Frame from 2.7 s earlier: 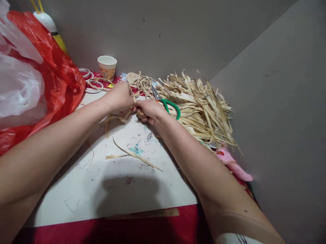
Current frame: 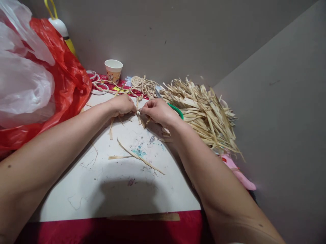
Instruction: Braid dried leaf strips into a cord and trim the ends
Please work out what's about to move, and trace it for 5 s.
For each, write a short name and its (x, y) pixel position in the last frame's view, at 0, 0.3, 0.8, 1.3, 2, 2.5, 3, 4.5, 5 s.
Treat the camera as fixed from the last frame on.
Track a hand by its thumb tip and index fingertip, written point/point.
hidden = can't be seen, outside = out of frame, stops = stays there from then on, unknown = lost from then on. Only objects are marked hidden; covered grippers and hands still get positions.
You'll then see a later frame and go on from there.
braided leaf cord: (138, 107) (137, 105) (138, 104) (138, 104) (140, 104) (141, 101) (142, 104) (139, 106) (138, 103)
left hand: (140, 114)/(136, 113) (138, 112)/(134, 109) (138, 109)/(134, 107) stops
right hand: (142, 112)/(144, 116) (135, 116)/(135, 119) (145, 99)/(147, 104) (138, 107)/(143, 112) (138, 109)/(143, 110) (137, 109)/(144, 111) (142, 109)/(145, 109) (142, 113)/(144, 117) (136, 113)/(136, 118)

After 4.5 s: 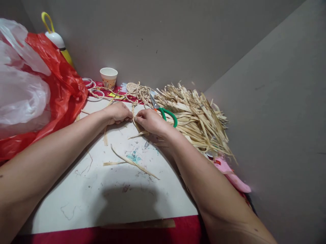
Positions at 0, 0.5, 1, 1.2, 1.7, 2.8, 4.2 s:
braided leaf cord: (133, 113) (133, 110) (133, 110) (132, 111) (133, 111) (142, 112) (134, 114)
left hand: (134, 119)/(129, 119) (132, 118)/(127, 117) (133, 116)/(129, 116) (133, 117)/(130, 117) (130, 118)/(129, 119) (140, 123)/(137, 125) (138, 121)/(131, 120)
right hand: (137, 119)/(139, 123) (130, 119)/(131, 123) (141, 104)/(141, 113) (133, 113)/(134, 120) (134, 117)/(137, 120) (133, 119)/(141, 119) (135, 121)/(137, 125)

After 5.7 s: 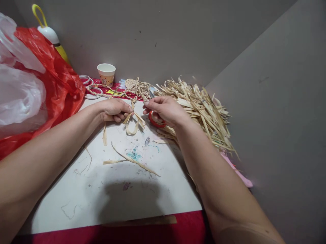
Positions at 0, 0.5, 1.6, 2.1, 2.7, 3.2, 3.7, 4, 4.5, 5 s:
long dried leaf strip: hidden hidden hidden (226, 88) (272, 118) (302, 126) (171, 151) (149, 146) (147, 152) (147, 152)
left hand: (136, 113)/(128, 112) (136, 116)/(132, 115) (138, 117)/(134, 116) (136, 119)/(132, 118) (132, 119)/(130, 119) (131, 119)/(130, 119) (134, 116)/(134, 117) (135, 115)/(133, 116) (136, 114)/(131, 113) (135, 113)/(130, 114)
right hand: (143, 104)/(146, 109) (134, 117)/(139, 120) (205, 101)/(209, 106) (220, 104)/(225, 105) (246, 110)/(252, 98) (298, 96)/(284, 83) (157, 133)/(162, 145) (160, 116)/(165, 125) (147, 118)/(144, 109) (128, 132)/(130, 134)

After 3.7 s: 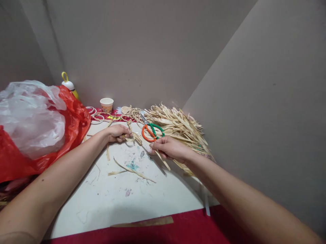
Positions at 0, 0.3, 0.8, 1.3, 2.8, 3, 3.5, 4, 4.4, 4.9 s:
long dried leaf strip: (161, 157) (145, 156) (144, 161) (144, 161) (150, 155) (149, 158) (146, 156) (146, 156) (146, 157) (154, 153)
right hand: (149, 145)/(153, 154) (150, 133)/(155, 139) (142, 135)/(139, 128) (128, 147)/(130, 148) (140, 133)/(142, 135) (137, 135)/(139, 137) (141, 134)/(142, 130) (136, 133)/(139, 135) (135, 134)/(137, 132) (131, 134)/(135, 132)

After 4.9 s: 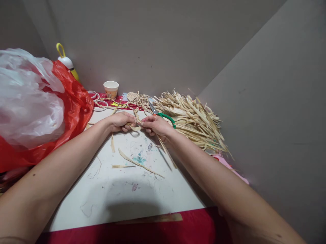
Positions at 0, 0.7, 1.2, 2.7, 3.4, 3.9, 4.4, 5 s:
long dried leaf strip: (164, 147) (173, 140) (163, 145) (142, 163) (151, 151) stops
left hand: (140, 123)/(133, 124) (138, 124)/(137, 124) (140, 124)/(136, 124) (139, 121)/(140, 122) (139, 124)/(138, 124) (141, 124)/(135, 123) (139, 124)/(137, 125) (135, 126)/(133, 127)
right hand: (138, 125)/(143, 123) (150, 116)/(151, 119) (142, 122)/(146, 124) (129, 161)/(135, 162) (141, 122)/(146, 121) (142, 123)/(143, 121) (134, 122)/(141, 127) (135, 124)/(141, 126)

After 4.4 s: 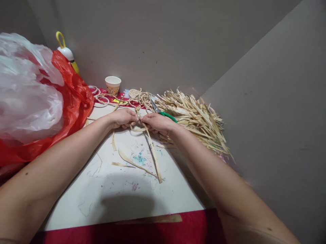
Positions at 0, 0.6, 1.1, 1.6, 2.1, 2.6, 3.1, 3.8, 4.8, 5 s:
long dried leaf strip: (153, 151) (152, 152) (150, 153) (155, 155) (152, 153) (152, 153) (151, 155) (163, 154) (145, 152) (144, 151)
left hand: (141, 122)/(139, 123) (137, 124)/(135, 124) (138, 123)/(135, 126) (149, 139)/(150, 138) (142, 122)/(142, 121) (140, 121)/(138, 124) stops
right hand: (136, 119)/(143, 125) (137, 122)/(143, 124) (136, 121)/(140, 124) (139, 122)/(147, 123) (139, 120)/(141, 123) (138, 121)/(140, 125) (139, 123)/(140, 126) (155, 136)/(163, 135) (140, 124)/(142, 119) (140, 122)/(145, 119)

